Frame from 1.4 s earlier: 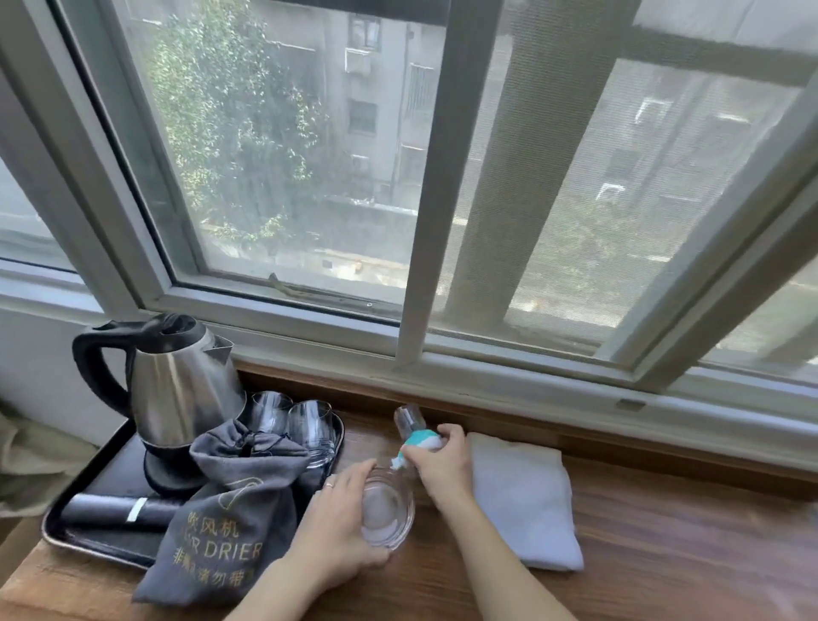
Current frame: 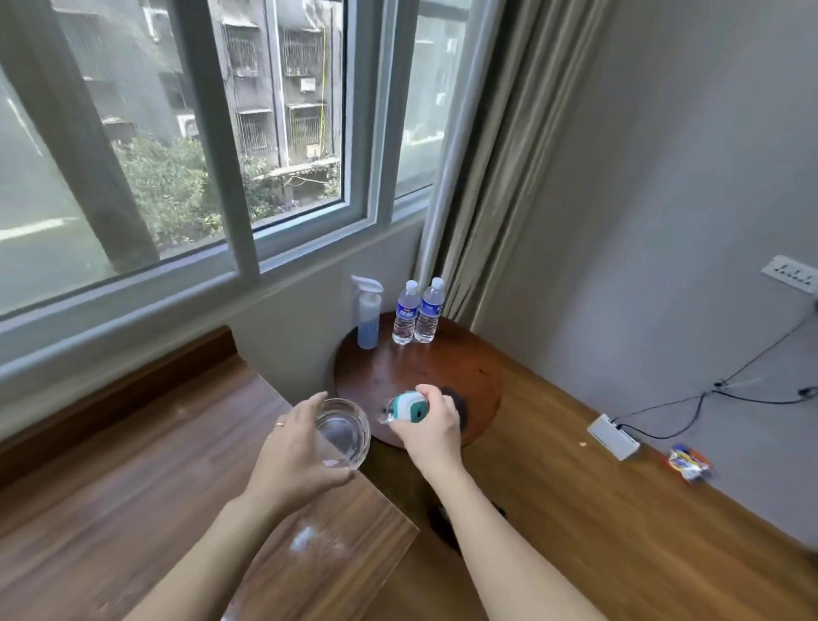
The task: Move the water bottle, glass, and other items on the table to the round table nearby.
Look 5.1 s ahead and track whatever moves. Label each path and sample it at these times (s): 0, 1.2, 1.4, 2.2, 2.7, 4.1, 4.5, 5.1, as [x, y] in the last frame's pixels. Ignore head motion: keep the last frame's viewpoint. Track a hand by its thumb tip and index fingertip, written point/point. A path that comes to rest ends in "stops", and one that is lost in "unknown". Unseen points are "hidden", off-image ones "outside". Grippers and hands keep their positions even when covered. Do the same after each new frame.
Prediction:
clear glass ashtray: [337, 433] [419, 353] stops
white and teal plug-in mosquito repeller: [409, 408] [467, 299] [458, 299] [453, 290] [458, 270] hidden hidden hidden
left hand: [351, 472]/[326, 392] [434, 358]/[411, 338] [433, 359]/[411, 343] [436, 358]/[407, 341] [413, 327]/[398, 319] outside outside unknown
right hand: [393, 421]/[414, 390] [454, 327]/[464, 312] [447, 332]/[455, 317] [440, 322]/[450, 306] [440, 305]/[445, 295] outside outside unknown

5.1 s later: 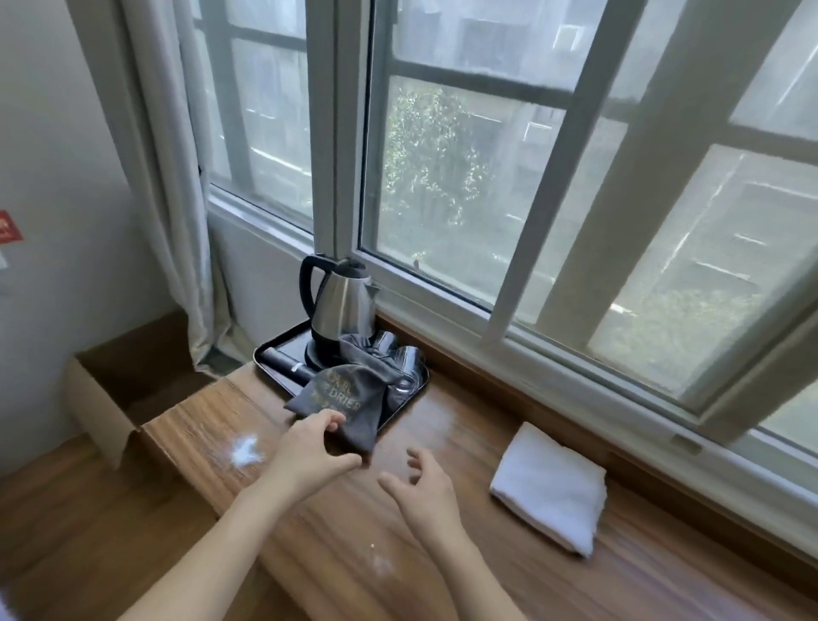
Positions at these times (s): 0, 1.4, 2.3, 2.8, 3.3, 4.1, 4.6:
black tray with kettle, glasses and hair dryer bag: [340, 369] [333, 369] [326, 363] [379, 399] [497, 550] outside outside
left hand: [360, 457]/[346, 419] [312, 341]/[302, 326] [312, 345]/[309, 319] [362, 376]/[369, 346] [476, 508]/[479, 451] outside outside
right hand: [375, 475]/[402, 448] [364, 386]/[392, 417] [352, 371]/[396, 407] [414, 421]/[458, 461] outside outside outside

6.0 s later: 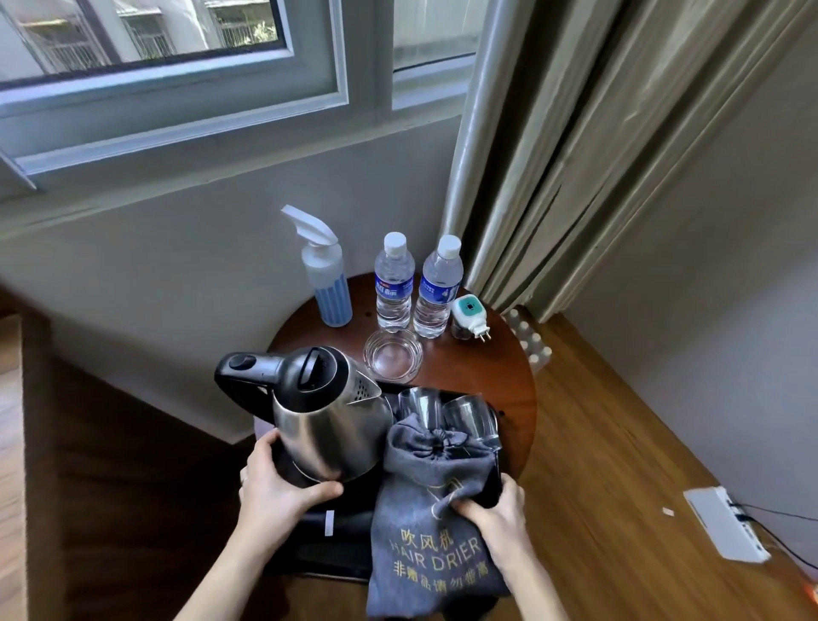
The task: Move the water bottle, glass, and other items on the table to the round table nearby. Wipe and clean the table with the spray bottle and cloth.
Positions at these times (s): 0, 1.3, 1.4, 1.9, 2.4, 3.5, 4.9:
black tray with kettle, glasses and hair dryer bag: [377, 479] [386, 469] [386, 467] [382, 447] [382, 447] [382, 447] hidden
left hand: [342, 496]/[287, 432] [340, 490]/[296, 428] [337, 487]/[291, 424] [261, 477]/[215, 390] [255, 359]/[220, 286] [254, 282]/[226, 253] unknown
right hand: [450, 507]/[483, 473] [445, 479]/[489, 458] [443, 478]/[490, 459] [430, 439]/[489, 401] [319, 350]/[394, 303] [306, 282]/[321, 251] unknown

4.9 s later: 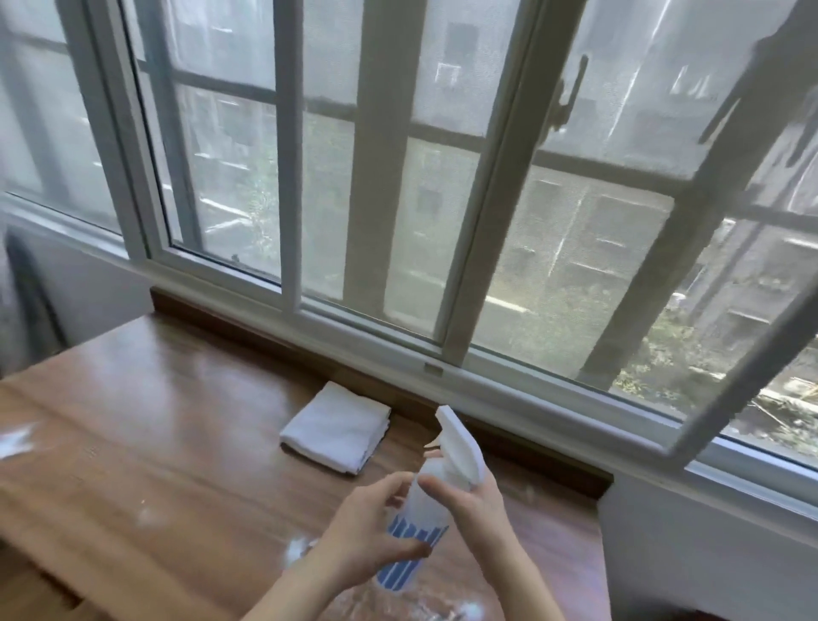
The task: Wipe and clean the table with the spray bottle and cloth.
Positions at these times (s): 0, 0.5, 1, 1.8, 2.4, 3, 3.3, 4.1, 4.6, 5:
white and blue spray bottle: [426, 506] [390, 445] [354, 420] [311, 394] [190, 358] [89, 344] [84, 346] [97, 347] [102, 345] [106, 348]
folded white cloth: [336, 428] [336, 428] [336, 428] [312, 391] [184, 331] [101, 323] [115, 333] [95, 345] stops
left hand: [433, 550]/[431, 486] [370, 470]/[377, 436] [318, 407]/[303, 386] [304, 376]/[299, 368] [173, 320]/[184, 315] [94, 302]/[108, 303] [100, 311]/[115, 309] [104, 349]/[107, 324] [95, 359]/[109, 327] [96, 355]/[110, 339]
right hand: [414, 490]/[429, 453] [380, 397]/[387, 407] [349, 383]/[357, 392] [312, 351]/[323, 357] [186, 311]/[200, 324] [102, 298]/[114, 313] [94, 303]/[108, 320] [101, 310]/[119, 322] [101, 309]/[121, 320] [104, 309]/[126, 325]

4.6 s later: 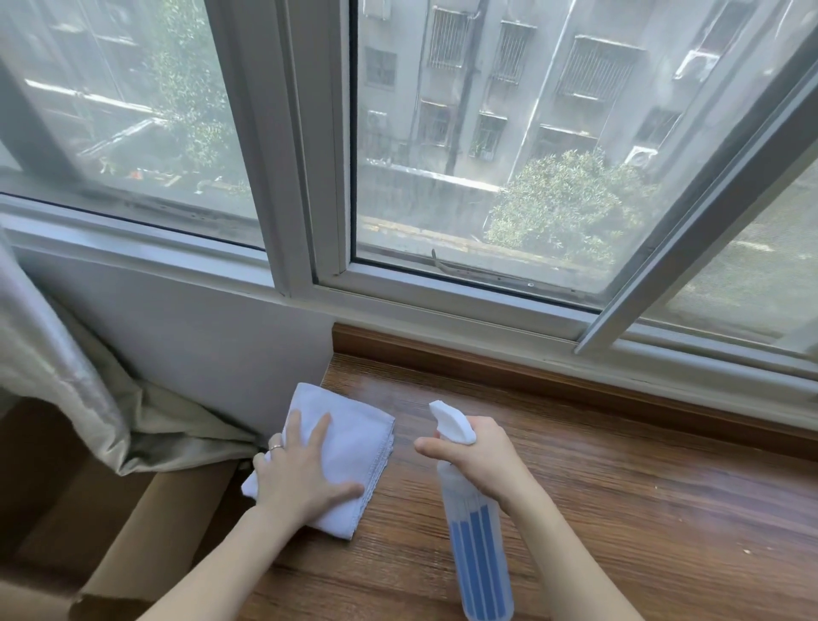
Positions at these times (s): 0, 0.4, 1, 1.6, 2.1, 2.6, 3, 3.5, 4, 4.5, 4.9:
white and blue spray bottle: [470, 515] [471, 515] [477, 510] [473, 507] [475, 514] [480, 518] [488, 511] [483, 491] [489, 515] [489, 560] [492, 584]
folded white cloth: [326, 458] [327, 458] [330, 466] [322, 478] [321, 481] [319, 482] [318, 478] [349, 398] [338, 443] [340, 450] [352, 419]
left hand: [366, 484]/[326, 413] [367, 480]/[330, 428] [370, 482]/[339, 438] [372, 493]/[345, 442] [374, 494]/[346, 443] [373, 492]/[345, 443] [379, 490]/[357, 440] [395, 392]/[365, 371] [388, 453]/[367, 416] [385, 439]/[364, 416] [397, 409]/[381, 382]
right hand: [413, 442]/[449, 451] [414, 440]/[450, 453] [422, 441]/[462, 458] [423, 444]/[457, 451] [419, 454]/[444, 459] [425, 451]/[463, 458] [436, 444]/[476, 460] [434, 434]/[472, 450] [438, 441]/[475, 456] [437, 477]/[477, 496] [437, 494]/[489, 517]

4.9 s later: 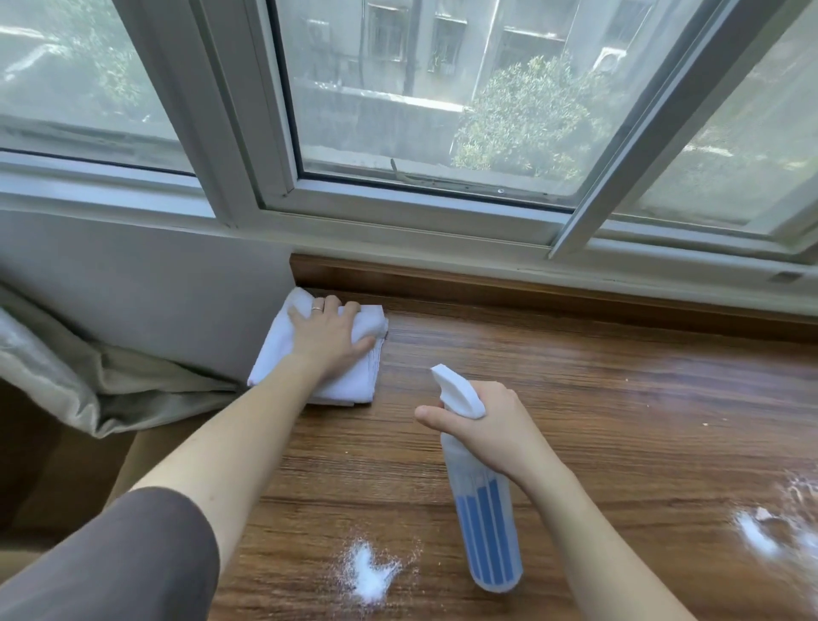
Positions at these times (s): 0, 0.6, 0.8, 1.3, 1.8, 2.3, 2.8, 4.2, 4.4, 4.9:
white and blue spray bottle: [477, 480] [479, 506] [477, 523] [499, 558] outside outside outside outside outside outside
folded white cloth: [322, 348] [300, 432] [313, 378] [308, 407] [304, 449] [300, 434] [301, 436] [316, 457] [330, 518] outside
left hand: [371, 336]/[352, 311] [356, 416]/[340, 391] [361, 360]/[343, 345] [368, 396]/[352, 374] [363, 463]/[335, 392] [349, 436]/[334, 385] [343, 459]/[334, 390] [380, 458]/[357, 408] [394, 524]/[373, 468] outside/[376, 617]
right hand: [416, 407]/[470, 422] [413, 431]/[467, 446] [409, 447]/[464, 457] [432, 474]/[492, 486] [458, 564]/[520, 556] outside outside outside outside outside

